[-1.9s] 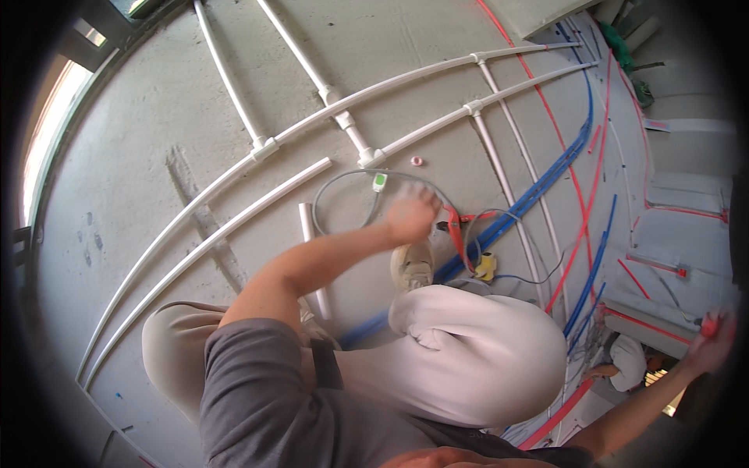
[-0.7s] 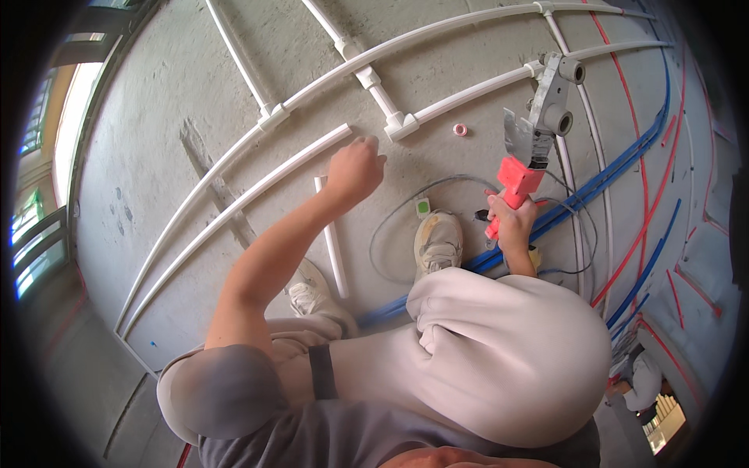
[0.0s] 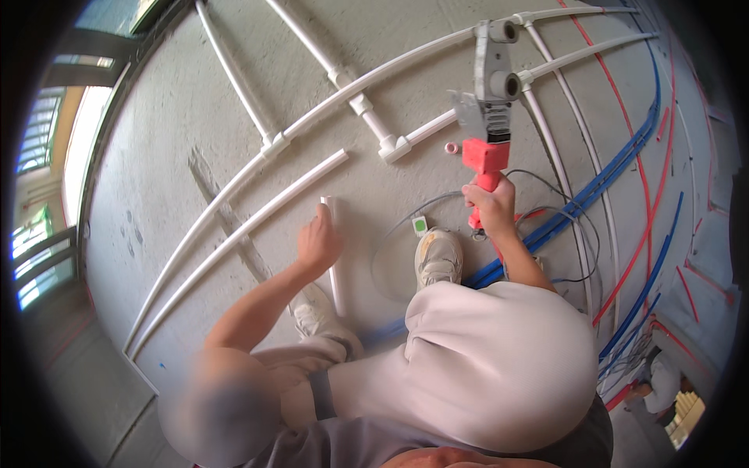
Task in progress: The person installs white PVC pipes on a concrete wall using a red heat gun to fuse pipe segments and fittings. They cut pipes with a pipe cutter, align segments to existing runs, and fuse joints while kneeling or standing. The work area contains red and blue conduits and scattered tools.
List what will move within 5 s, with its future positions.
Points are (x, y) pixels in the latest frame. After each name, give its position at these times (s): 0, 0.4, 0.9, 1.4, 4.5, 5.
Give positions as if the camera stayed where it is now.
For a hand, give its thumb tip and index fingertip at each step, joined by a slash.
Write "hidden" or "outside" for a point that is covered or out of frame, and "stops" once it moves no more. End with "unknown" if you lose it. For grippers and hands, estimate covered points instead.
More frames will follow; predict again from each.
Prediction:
red pipe fusion welder: (487, 152) (508, 170) (561, 182) (540, 178) (385, 6) (385, 6)
short white pipe piece: (332, 264) (448, 157) (505, 155) (495, 150) stops
long white pipe with a bend: (228, 243) (228, 243) (228, 243) (228, 243) (273, 211) (197, 282)
left hand: (335, 228)/(326, 211) (423, 121)/(399, 109) (486, 136)/(464, 133) (415, 136)/(413, 132) (294, 242)/(297, 221) (109, 410)/(109, 414)
right hand: (468, 186)/(473, 188) (484, 197)/(488, 188) (542, 199)/(551, 194) (537, 200)/(542, 197) (397, 64)/(412, 47) (591, 452)/(588, 448)

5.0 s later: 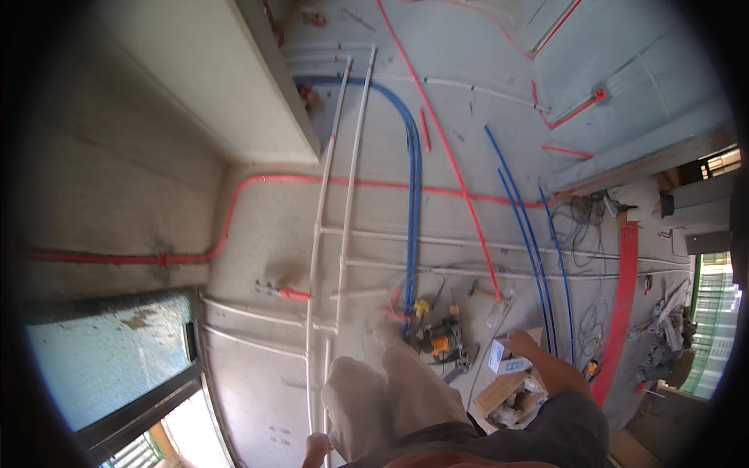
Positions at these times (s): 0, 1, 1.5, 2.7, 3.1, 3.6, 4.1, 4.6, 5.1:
left hand: (328, 435)/(328, 439) (326, 139)/(324, 145) (420, 72)/(417, 80) (459, 23)/(462, 26) (449, 21)/(452, 25) (457, 22)/(461, 25) (456, 27)/(460, 29) (447, 25)/(450, 29) (462, 36)/(467, 38)
right hand: (504, 347)/(507, 344) (533, 199)/(530, 205) (545, 67)/(544, 70) outside outside outside outside outside outside

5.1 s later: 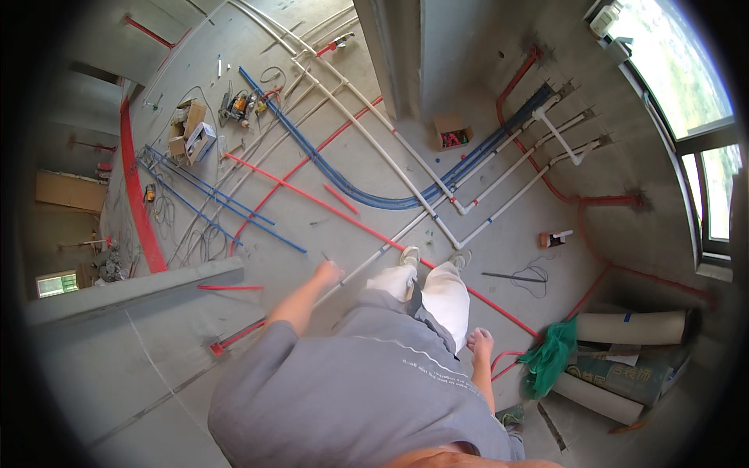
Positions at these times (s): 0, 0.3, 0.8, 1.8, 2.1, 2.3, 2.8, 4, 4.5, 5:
left hand: (342, 271)/(337, 273) (349, 264)/(344, 266) (359, 263)/(353, 264) (334, 287)/(332, 288) (318, 304)/(316, 306) (314, 309)/(315, 312) (256, 270)/(258, 273) (200, 163)/(202, 164) (189, 130)/(190, 134) (196, 116)/(197, 122)
right hand: (475, 330)/(474, 330) (477, 334)/(475, 335) (480, 338)/(477, 337) (467, 333)/(467, 334) (472, 304)/(471, 305) (463, 282)/(463, 284) (390, 223)/(392, 226) (300, 101)/(304, 105) (274, 115)/(277, 120) (287, 95)/(288, 99)

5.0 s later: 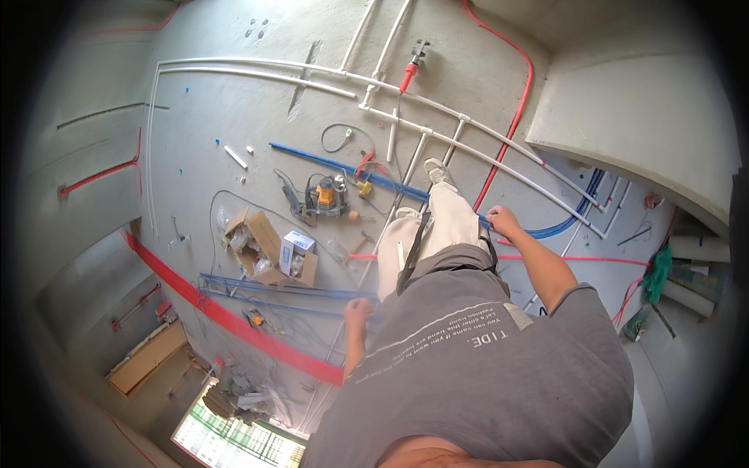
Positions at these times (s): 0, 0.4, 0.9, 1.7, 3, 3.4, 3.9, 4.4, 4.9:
left hand: (364, 298)/(365, 299) (360, 297)/(362, 298) (337, 278)/(339, 280) (226, 166)/(228, 171) (229, 132)/(230, 138) (324, 80)/(324, 81) (398, 49)/(391, 47) (399, 47)/(396, 46) (393, 56)/(388, 59)
right hand: (487, 217)/(487, 219) (483, 218)/(484, 219) (472, 211)/(474, 211) (368, 174)/(376, 176) (344, 197)/(342, 199) (349, 153)/(347, 159) (370, 117)/(366, 119) (370, 115)/(366, 119) (365, 114)/(363, 118)

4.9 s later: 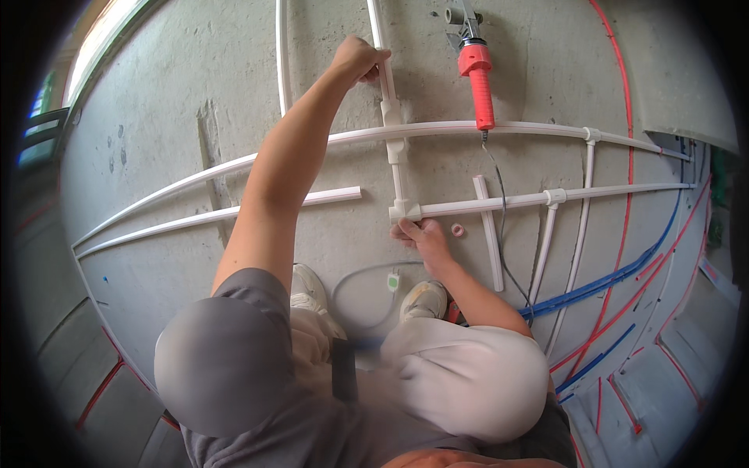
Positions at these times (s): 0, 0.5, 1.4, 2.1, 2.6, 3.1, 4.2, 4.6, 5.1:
long white pipe with a bend: (211, 216) (211, 216) (211, 216) (213, 224) (208, 224) (186, 224) (258, 223) (207, 211) (207, 211)
red pipe cutter: (453, 311) (453, 311) (453, 311) (453, 311) (453, 311) (453, 311) (453, 311) (453, 306) (599, 269)
left hand: (389, 52)/(379, 65) (386, 52)/(373, 65) (284, 328)/(284, 315) (311, 203)/(309, 197) (339, 208)/(337, 200) (344, 199)/(343, 190) (247, 225)/(247, 221) (269, 235)/(269, 225) (241, 360)/(239, 353)
right hand: (401, 219)/(396, 225) (399, 212)/(395, 228) (431, 318)/(420, 317) (439, 284)/(439, 277) (423, 265)/(425, 256) (434, 254)/(430, 247) (466, 349)/(468, 342) (475, 314)/(475, 309) (620, 290)/(623, 274)

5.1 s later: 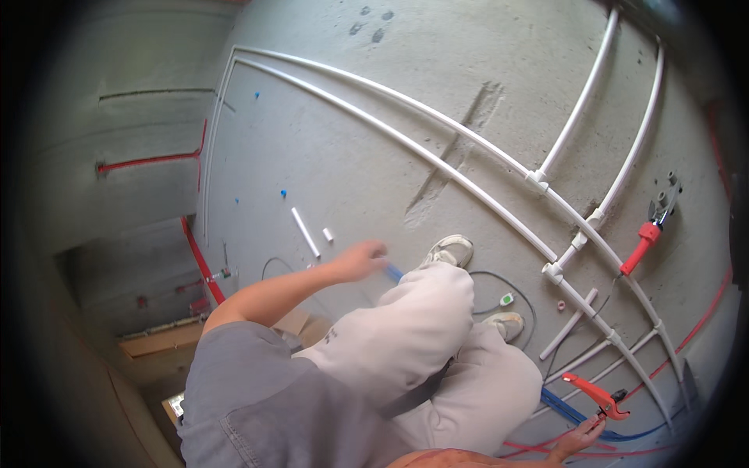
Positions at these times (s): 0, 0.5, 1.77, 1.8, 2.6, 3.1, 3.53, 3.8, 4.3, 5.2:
long white pipe with a bend: (401, 138) (401, 138) (401, 138) (401, 138) (457, 176) (457, 175) (449, 177) stops
red pipe cutter: (597, 395) hidden outside outside (520, 332) (526, 290) (526, 290) (525, 286) (534, 274) (529, 279)
left hand: (384, 264)/(381, 257) (284, 381)/(280, 382) (232, 274)/(236, 273) (235, 275)/(239, 273) (525, 240)/(534, 239) (537, 246)/(541, 237) (537, 252)/(543, 244) (536, 252)/(543, 244) (541, 243)/(549, 238) (537, 248)/(545, 243)

